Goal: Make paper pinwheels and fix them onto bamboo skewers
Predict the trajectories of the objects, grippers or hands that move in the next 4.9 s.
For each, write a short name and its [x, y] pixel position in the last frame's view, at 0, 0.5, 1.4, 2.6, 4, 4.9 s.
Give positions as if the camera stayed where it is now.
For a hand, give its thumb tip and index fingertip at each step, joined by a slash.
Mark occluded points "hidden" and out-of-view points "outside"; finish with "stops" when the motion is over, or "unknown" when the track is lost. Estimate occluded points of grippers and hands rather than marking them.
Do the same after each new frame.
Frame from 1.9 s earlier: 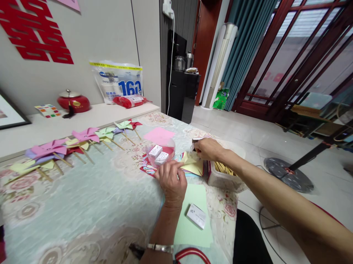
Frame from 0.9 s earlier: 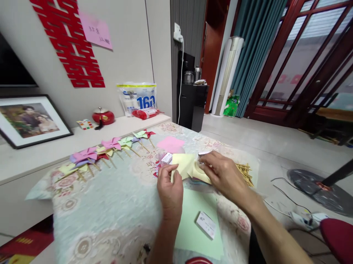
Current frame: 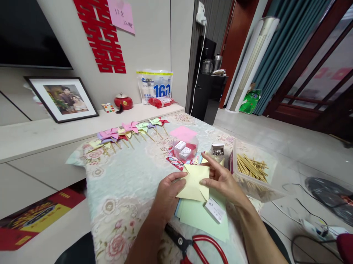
yellow paper square: [194, 183] [193, 175] [189, 183] [191, 191] [194, 177] [189, 182]
left hand: [190, 179]/[186, 175] [194, 182]/[189, 173] [191, 181]/[188, 182] unknown
right hand: [201, 182]/[201, 155] [200, 176]/[198, 167] [196, 181]/[195, 180] [193, 188]/[192, 188] [200, 173]/[201, 175] [191, 184]/[196, 184]

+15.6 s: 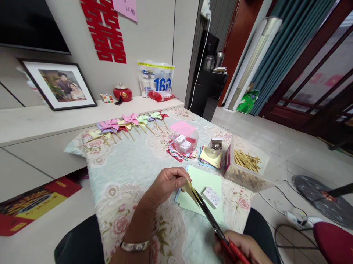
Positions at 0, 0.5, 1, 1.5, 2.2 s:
yellow paper square: [189, 190] [189, 190] [190, 179] [194, 176] [190, 190]
red-handled scissors: hidden hidden [233, 207] [208, 175] [201, 178]
left hand: [187, 180]/[189, 184] [188, 180]/[190, 185] [186, 172]/[185, 172] [191, 178]/[186, 177] [190, 189]/[194, 161]

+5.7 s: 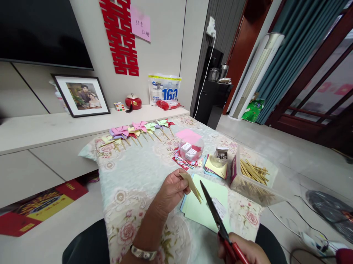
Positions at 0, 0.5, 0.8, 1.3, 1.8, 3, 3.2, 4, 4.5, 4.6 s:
yellow paper square: [191, 185] [159, 160] [165, 161] [189, 172] [196, 173] [192, 178] [192, 178] [194, 184] [194, 179] [194, 177]
left hand: [188, 181]/[185, 178] [159, 163]/[155, 161] [165, 165]/[160, 162] [187, 172]/[184, 172] [195, 178]/[190, 166] [195, 177]/[191, 171] [194, 177]/[191, 171] [197, 179]/[193, 171] [194, 176]/[191, 174] [193, 176]/[189, 173]

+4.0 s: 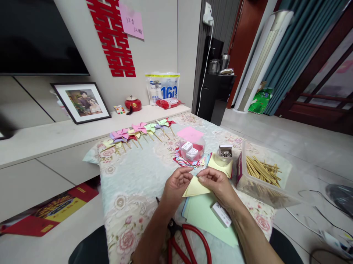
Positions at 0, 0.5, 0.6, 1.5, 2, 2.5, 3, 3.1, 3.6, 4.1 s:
yellow paper square: [195, 188] [194, 182] [194, 180] [197, 184] [199, 176] [200, 170] [196, 169] [193, 171] [183, 174] [176, 174]
left hand: [197, 182]/[193, 173] [194, 179]/[192, 176] [193, 179]/[190, 175] [197, 182]/[192, 177] [200, 189]/[199, 173] [201, 187]/[200, 171] [198, 180]/[195, 169] [196, 179]/[193, 169] [184, 173]/[182, 165] [180, 172]/[177, 165]
right hand: [198, 178]/[198, 178] [204, 170]/[197, 177] [206, 169]/[198, 175] [198, 185]/[196, 170] [205, 176]/[201, 166] [206, 171]/[206, 164] [203, 172]/[204, 164] [200, 174]/[202, 166] [198, 176]/[198, 168] [204, 175]/[202, 173]

